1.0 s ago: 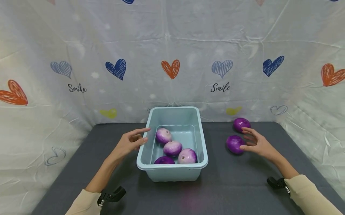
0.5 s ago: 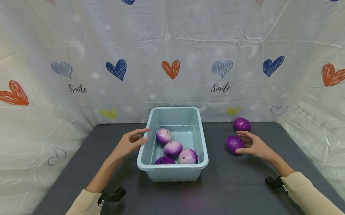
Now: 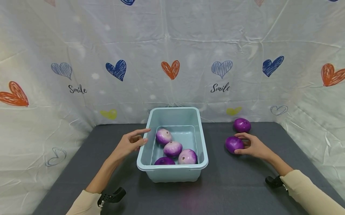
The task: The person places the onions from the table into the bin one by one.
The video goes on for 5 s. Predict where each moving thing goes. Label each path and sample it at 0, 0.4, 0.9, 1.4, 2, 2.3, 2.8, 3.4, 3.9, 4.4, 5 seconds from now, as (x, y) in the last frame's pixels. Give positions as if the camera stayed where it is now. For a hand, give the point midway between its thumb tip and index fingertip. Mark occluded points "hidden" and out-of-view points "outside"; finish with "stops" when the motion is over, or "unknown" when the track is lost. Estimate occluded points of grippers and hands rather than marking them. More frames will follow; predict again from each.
dark purple onion: (234, 145) (236, 143) (237, 133) (231, 124) (216, 118) (206, 117) (194, 116) (184, 136) stops
right hand: (223, 142) (225, 140) (227, 131) (221, 123) (207, 116) (198, 117) (186, 115) (186, 111) (204, 113) (225, 117) (234, 121)

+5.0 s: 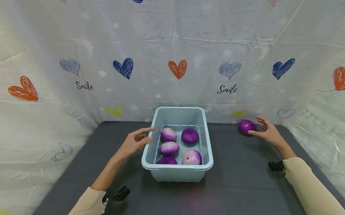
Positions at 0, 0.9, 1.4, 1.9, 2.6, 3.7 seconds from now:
dark purple onion: (247, 128) (248, 129) (248, 125) (241, 118) (221, 110) (193, 109)
right hand: (240, 123) (235, 126) (235, 122) (228, 115) (210, 108) (185, 104)

